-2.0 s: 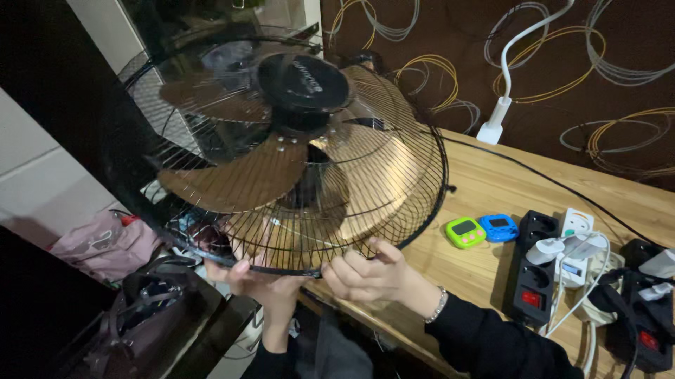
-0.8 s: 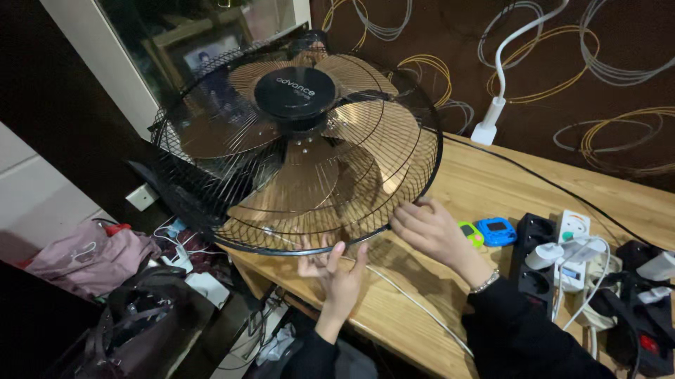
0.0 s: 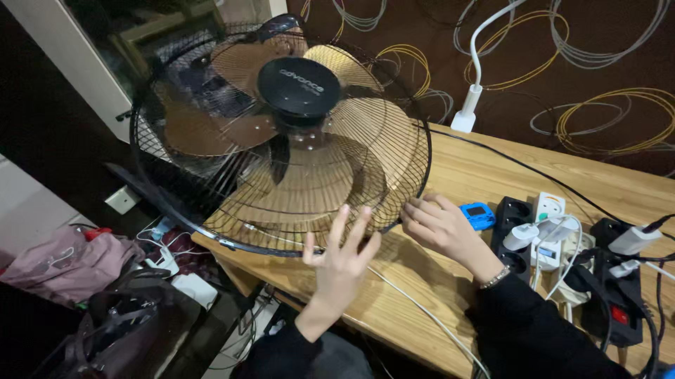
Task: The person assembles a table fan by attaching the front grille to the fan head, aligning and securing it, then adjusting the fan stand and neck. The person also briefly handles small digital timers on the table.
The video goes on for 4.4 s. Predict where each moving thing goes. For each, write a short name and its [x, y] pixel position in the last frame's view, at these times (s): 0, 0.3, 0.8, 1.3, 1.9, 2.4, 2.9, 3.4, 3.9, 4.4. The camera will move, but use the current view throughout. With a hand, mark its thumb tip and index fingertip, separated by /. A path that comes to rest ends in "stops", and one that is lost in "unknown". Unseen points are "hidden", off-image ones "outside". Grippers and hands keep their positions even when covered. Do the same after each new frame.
black table fan with bronze blades: [290, 147] [324, 144] [352, 126] stops
black wire front fan grille: [292, 114] [345, 117] [384, 107] [389, 104] [384, 107] stops
left hand: [364, 242]/[376, 235] [404, 258]/[404, 255] [406, 249]/[413, 242] [410, 243]/[413, 240] [406, 242]/[419, 233] [403, 236]/[424, 228] [414, 244]/[422, 230] [412, 243]/[426, 232] [413, 243]/[420, 233] [412, 244]/[418, 233]
right hand: [408, 225]/[405, 216] [439, 254]/[432, 244] [440, 252]/[441, 243] [443, 255]/[446, 241] [432, 242]/[439, 241] [431, 245]/[435, 242] [428, 246]/[432, 249] [428, 247]/[429, 246] [438, 240]/[437, 247] [429, 248]/[422, 248]

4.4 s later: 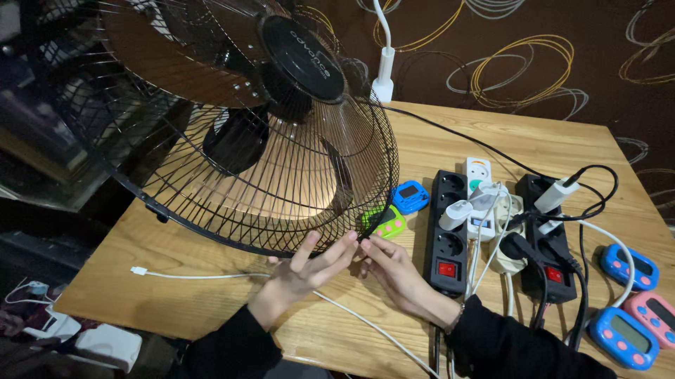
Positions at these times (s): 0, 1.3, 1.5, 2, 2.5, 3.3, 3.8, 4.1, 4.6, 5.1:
black table fan with bronze blades: [251, 118] [249, 125] [248, 122] [250, 121] [252, 117] [254, 123] [254, 121] [250, 121] [232, 136] [196, 150]
black wire front fan grille: [280, 88] [278, 92] [277, 90] [276, 91] [280, 86] [283, 94] [287, 93] [284, 93] [272, 107] [241, 119]
left hand: [349, 250]/[353, 237] [343, 256]/[350, 244] [342, 255]/[350, 242] [343, 255]/[354, 245] [347, 249]/[355, 234] [363, 260]/[359, 247] [368, 257]/[361, 242] [355, 276]/[339, 258] [288, 276]/[247, 265] [173, 259]/[144, 243]
right hand: [369, 247]/[361, 248] [374, 239]/[367, 243] [373, 240]/[366, 241] [369, 238]/[365, 241] [369, 237]/[366, 242] [370, 246]/[365, 241] [369, 247]/[367, 241] [364, 250]/[367, 242] [327, 270]/[338, 271] [225, 278]/[210, 264]

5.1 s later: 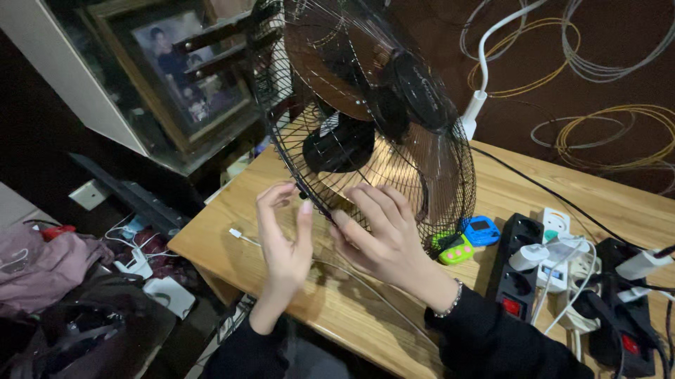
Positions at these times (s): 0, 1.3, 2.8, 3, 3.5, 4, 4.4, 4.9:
black table fan with bronze blades: [350, 126] [353, 119] [353, 121] [353, 122] [373, 125] [371, 121] stops
black wire front fan grille: [390, 111] [395, 103] [395, 105] [394, 105] [409, 106] [405, 101] stops
left hand: [306, 203]/[290, 185] [303, 188]/[297, 179] [306, 191]/[290, 169] [307, 190]/[298, 171] [379, 225]/[373, 218] [439, 237]/[446, 233] [443, 237]/[437, 235] [446, 248]/[447, 233]
right hand: [337, 229]/[337, 212] [324, 212]/[324, 190] [328, 217]/[349, 145] [328, 216]/[355, 142] [403, 245]/[403, 181] [452, 243]/[449, 192] [448, 243]/[451, 193] [452, 242]/[459, 196]

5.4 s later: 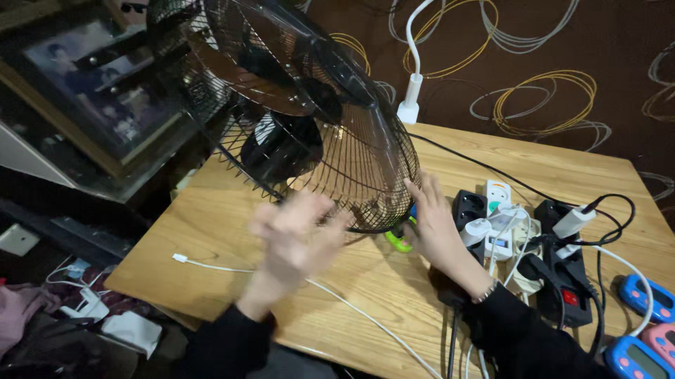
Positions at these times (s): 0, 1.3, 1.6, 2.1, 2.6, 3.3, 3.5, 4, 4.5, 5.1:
black table fan with bronze blades: [290, 126] [268, 129] [272, 124] [277, 118] [275, 121] [279, 131] [283, 135] [281, 135] [281, 136] [278, 140]
black wire front fan grille: [327, 95] [318, 100] [313, 96] [315, 90] [307, 92] [321, 99] [322, 99] [320, 100] [322, 97] [336, 80]
left hand: [341, 225]/[348, 216] [285, 197]/[294, 190] [320, 193]/[331, 181] [305, 181]/[276, 152] [288, 155]/[263, 146] [360, 215]/[345, 202] [371, 234]/[360, 222] [320, 192]/[310, 186] [330, 191]/[316, 193] [339, 224]/[323, 234]
right hand: [405, 225]/[407, 177] [327, 218]/[306, 197] [356, 210]/[342, 184] [379, 204]/[360, 184] [386, 199]/[392, 166] [377, 217]/[377, 184] [370, 220]/[380, 183] [392, 220]/[390, 191] [397, 213]/[405, 186] [412, 201]/[417, 181]

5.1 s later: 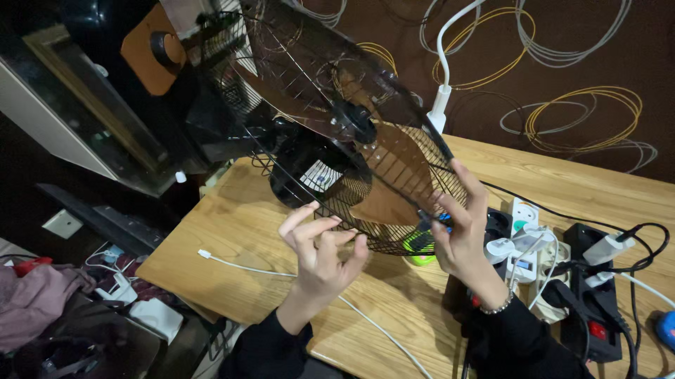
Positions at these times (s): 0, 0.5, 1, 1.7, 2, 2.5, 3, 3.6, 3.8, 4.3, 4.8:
black table fan with bronze blades: [308, 147] [311, 149] [320, 149] [283, 151] [275, 158] [261, 167] [258, 169] [252, 173] [242, 175] [263, 160] [270, 155]
black wire front fan grille: [367, 93] [444, 57] [387, 76] [375, 116] [377, 115] [375, 117] [359, 116] [342, 126] [335, 124] [332, 106] [331, 103]
left hand: [361, 232]/[345, 240] [375, 240]/[344, 249] [361, 236]/[358, 217] [315, 222]/[314, 230] [308, 259]/[306, 266] [318, 280]/[319, 285] [318, 274]/[319, 279] [263, 272]/[243, 246] [235, 282]/[190, 234] [318, 275]/[286, 265] [331, 265]/[311, 247]
right hand: [435, 214]/[441, 195] [511, 186]/[526, 157] [474, 186]/[474, 165] [427, 203]/[423, 180] [424, 203]/[424, 181] [428, 211]/[429, 198] [409, 178]/[401, 165] [356, 209]/[362, 196] [364, 211]/[363, 199] [360, 204]/[353, 200] [340, 219]/[342, 209]

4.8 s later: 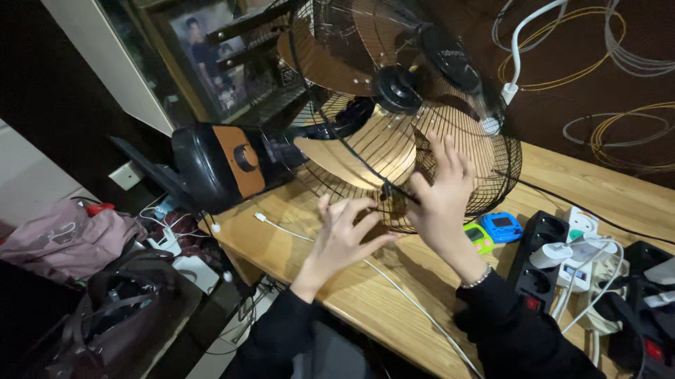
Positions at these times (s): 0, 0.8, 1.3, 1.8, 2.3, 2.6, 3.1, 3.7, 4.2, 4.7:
black wire front fan grille: [427, 82] [421, 90] [414, 94] [405, 93] [400, 97] [404, 96] [404, 91] [419, 88] [424, 88] [420, 83]
left hand: [393, 239]/[378, 218] [389, 238]/[361, 217] [378, 261]/[359, 231] [311, 170]/[292, 124] [300, 172]/[281, 130] [309, 174]/[288, 134] [322, 178]/[298, 141] [338, 182]/[313, 142] [320, 147]/[297, 130] [323, 146]/[313, 133]
right hand: [411, 196]/[418, 185] [419, 219]/[429, 218] [408, 234]/[411, 229] [396, 247]/[400, 228] [394, 251]/[388, 217] [394, 243]/[399, 219] [403, 240]/[408, 218] [390, 227]/[395, 212] [389, 228]/[394, 211] [390, 218]/[398, 198]

